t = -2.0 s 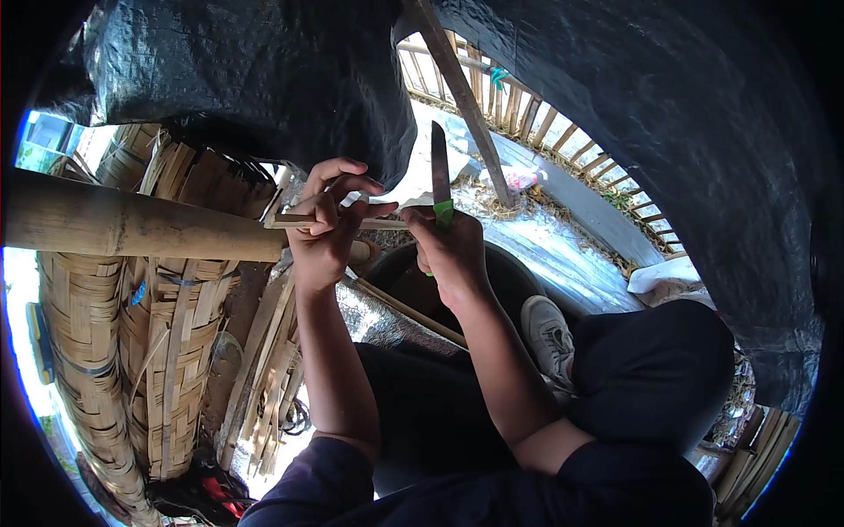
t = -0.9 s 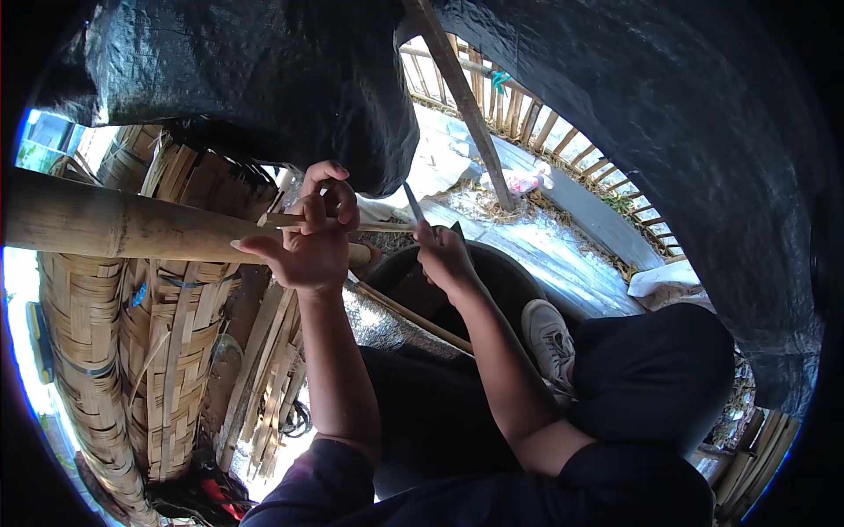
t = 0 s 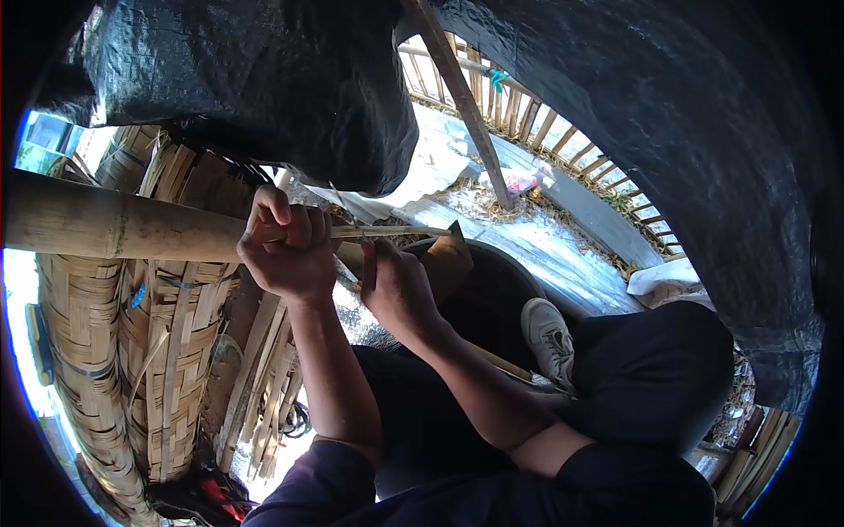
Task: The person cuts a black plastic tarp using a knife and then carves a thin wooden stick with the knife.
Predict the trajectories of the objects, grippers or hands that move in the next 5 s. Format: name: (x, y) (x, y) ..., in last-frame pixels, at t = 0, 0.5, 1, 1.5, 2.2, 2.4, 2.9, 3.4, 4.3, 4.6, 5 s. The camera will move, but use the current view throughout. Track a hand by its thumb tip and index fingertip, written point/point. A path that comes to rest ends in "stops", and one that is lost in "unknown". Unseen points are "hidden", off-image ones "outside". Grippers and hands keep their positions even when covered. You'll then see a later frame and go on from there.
knife with green handle: (365, 245) (370, 244) (350, 249) (356, 250) (444, 248) (449, 248) (429, 242) (431, 244) (374, 240) (368, 242) (378, 234)
left hand: (250, 221)/(279, 217) (233, 234)/(270, 229) (233, 245)/(271, 254) (234, 237)/(265, 254) (227, 237)/(263, 253) (251, 235)/(285, 251) (237, 218)/(258, 239) (226, 221)/(245, 241) (234, 209)/(250, 235) (234, 207)/(249, 232) (222, 210)/(245, 229)
right hand: (369, 247)/(373, 259) (370, 245)/(378, 262) (357, 256)/(364, 260) (361, 256)/(367, 265) (447, 246)/(449, 258) (448, 247)/(450, 263) (429, 243)/(430, 254) (430, 241)/(431, 252) (382, 244)/(384, 251) (370, 248)/(378, 257) (385, 255)/(389, 253)

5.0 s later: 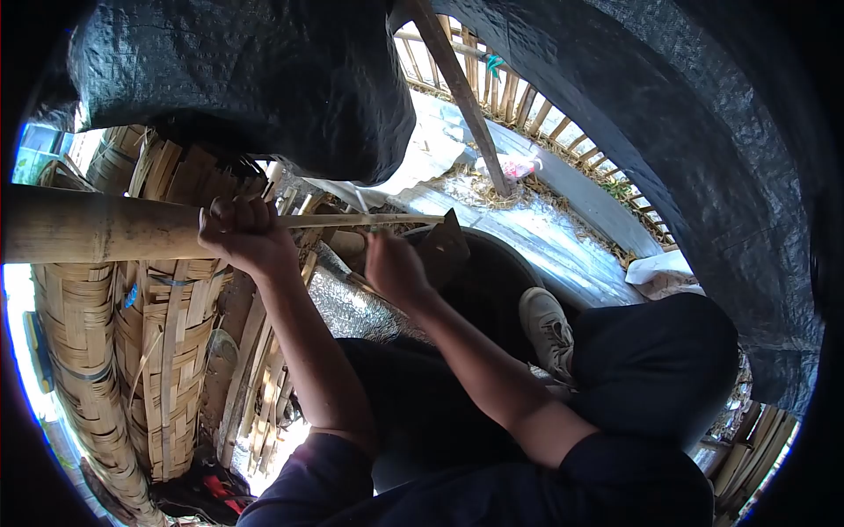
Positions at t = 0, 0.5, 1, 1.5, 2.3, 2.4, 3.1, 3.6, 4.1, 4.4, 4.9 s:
knife with green handle: (371, 225) (361, 232) (373, 230) (373, 226) (398, 226) (382, 225) (390, 227) (383, 226) (378, 225) (423, 220) (376, 222)
right hand: (378, 247)/(382, 244) (366, 240)/(372, 243) (376, 236)/(379, 241) (376, 229)/(380, 241) (397, 227)/(402, 241) (388, 227)/(392, 242) (390, 229)/(396, 242) (385, 226)/(393, 247) (382, 227)/(388, 246) (421, 228)/(425, 231) (377, 225)/(387, 238)

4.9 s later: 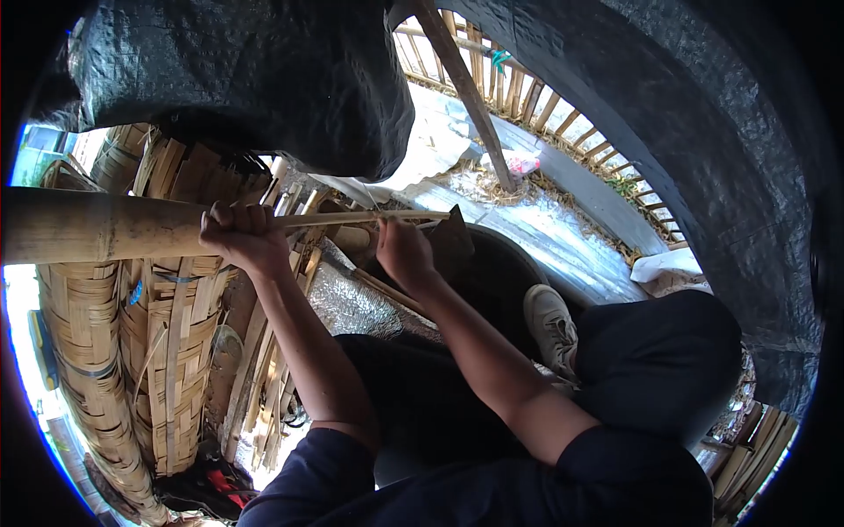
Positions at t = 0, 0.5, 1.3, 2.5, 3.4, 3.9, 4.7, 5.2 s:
knife with green handle: (380, 219) (408, 223) (454, 230) (430, 215) (408, 218) (405, 221) (435, 228) (425, 225)
right hand: (381, 222)/(391, 235) (408, 227)/(413, 233) (448, 226)/(449, 239) (423, 216)/(425, 233) (411, 219)/(416, 228) (408, 222)/(412, 240) (432, 224)/(434, 241) (424, 223)/(426, 241)

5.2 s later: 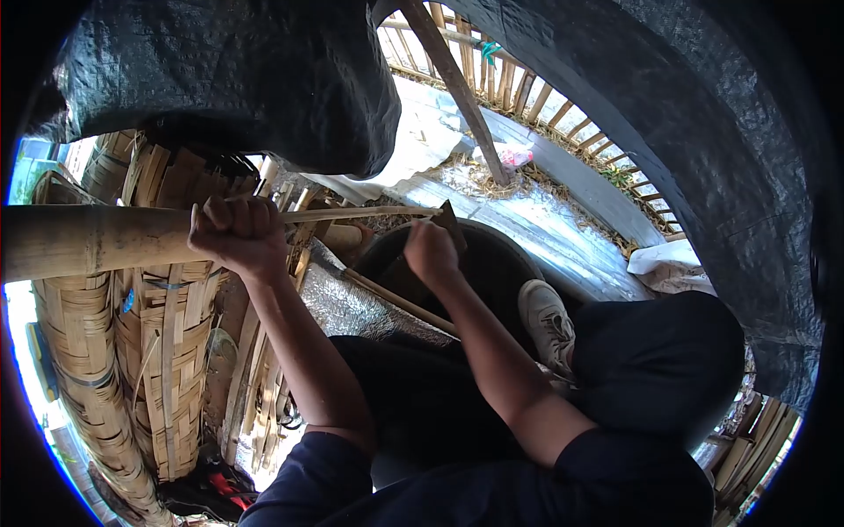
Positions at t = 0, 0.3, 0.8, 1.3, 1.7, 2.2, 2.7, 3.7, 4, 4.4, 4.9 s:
knife with green handle: (414, 223) (440, 229) (438, 225) (433, 224) (432, 223) (430, 224) (450, 224) (369, 232) (431, 185) (393, 230) (395, 228)
thin wooden stick: (319, 213) (319, 215) (318, 213) (317, 214) (318, 215) (320, 211) (317, 210) (328, 220) (316, 232) (333, 227) (339, 227)
left hand: (195, 208)/(222, 232) (196, 207)/(223, 230) (201, 202)/(222, 225) (203, 202)/(226, 228) (199, 206)/(220, 231) (201, 199)/(223, 223) (183, 213)/(226, 215) (204, 212)/(257, 217) (163, 242)/(215, 249) (187, 238)/(238, 232) (188, 232)/(239, 235)
right hand: (413, 221)/(416, 239) (439, 229)/(442, 247) (437, 229)/(443, 245) (432, 221)/(435, 236) (432, 220)/(434, 238) (424, 221)/(430, 237) (452, 226)/(452, 245) (372, 232)/(380, 248) (434, 191)/(432, 212) (394, 229)/(399, 245) (393, 231)/(399, 245)

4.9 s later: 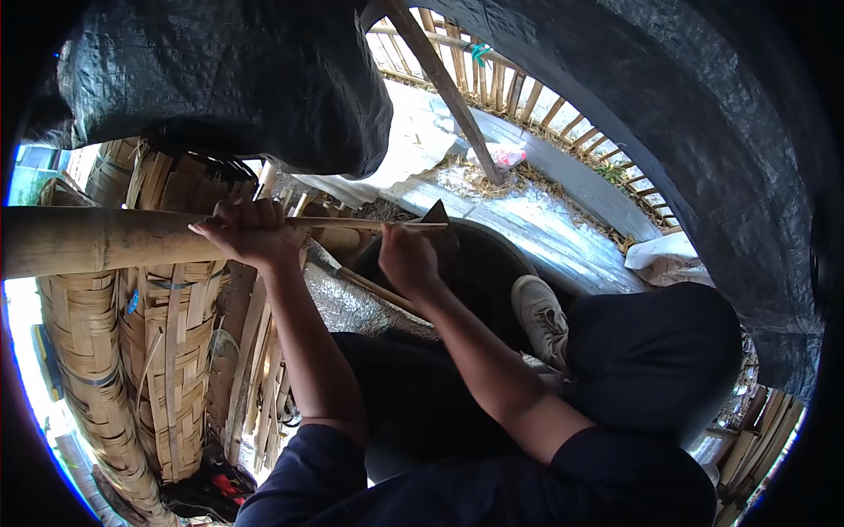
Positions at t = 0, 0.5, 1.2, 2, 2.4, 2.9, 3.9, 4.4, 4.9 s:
knife with green handle: (385, 225) (387, 227) (393, 222) (405, 226) (399, 223) (430, 240) (393, 206) (423, 225) (387, 215)
left hand: (190, 229)/(237, 231) (194, 228)/(243, 232) (192, 223)/(239, 225) (193, 216)/(240, 221) (192, 216)/(238, 220) (191, 218)/(236, 218) (213, 214)/(254, 215) (193, 234)/(246, 227) (190, 234)/(241, 230)
right hand: (383, 228)/(390, 242) (385, 238)/(392, 250) (400, 230)/(407, 248) (409, 232)/(413, 252) (405, 234)/(404, 247) (432, 240)/(434, 257) (396, 215)/(398, 229) (421, 225)/(425, 243) (383, 218)/(393, 238)

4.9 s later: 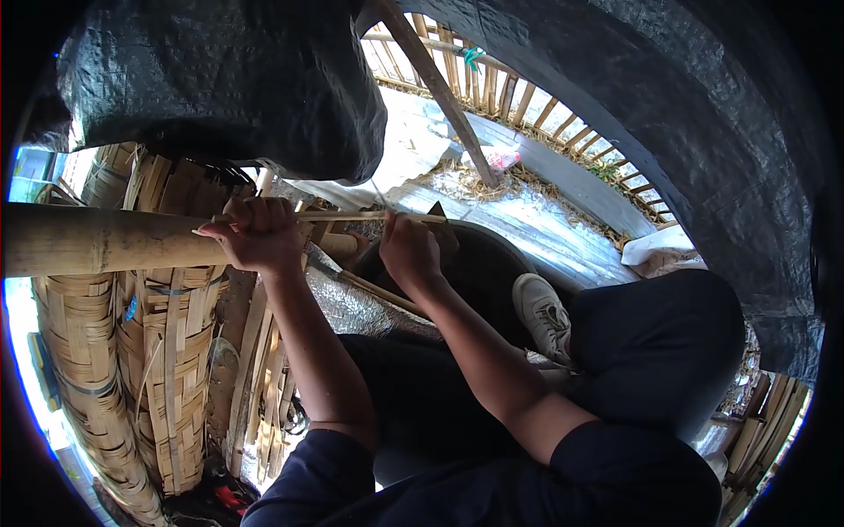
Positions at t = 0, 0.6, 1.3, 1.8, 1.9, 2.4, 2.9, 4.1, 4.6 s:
knife with green handle: (389, 215) (426, 213) (420, 213) (406, 212) (411, 220) (443, 226) (433, 225) (422, 224) (407, 223)
left hand: (193, 232)/(245, 228) (198, 215)/(253, 218) (189, 223)/(242, 218) (198, 209)/(254, 214) (195, 212)/(249, 217) (190, 222)/(243, 218) (192, 215)/(246, 212) (195, 214)/(249, 209) (198, 210)/(252, 208)
right hand: (386, 217)/(395, 237) (425, 214)/(429, 231) (419, 215)/(425, 236) (407, 217)/(413, 234) (412, 219)/(417, 235) (442, 223)/(445, 242) (430, 221)/(434, 240) (419, 223)/(423, 242) (411, 221)/(413, 242)

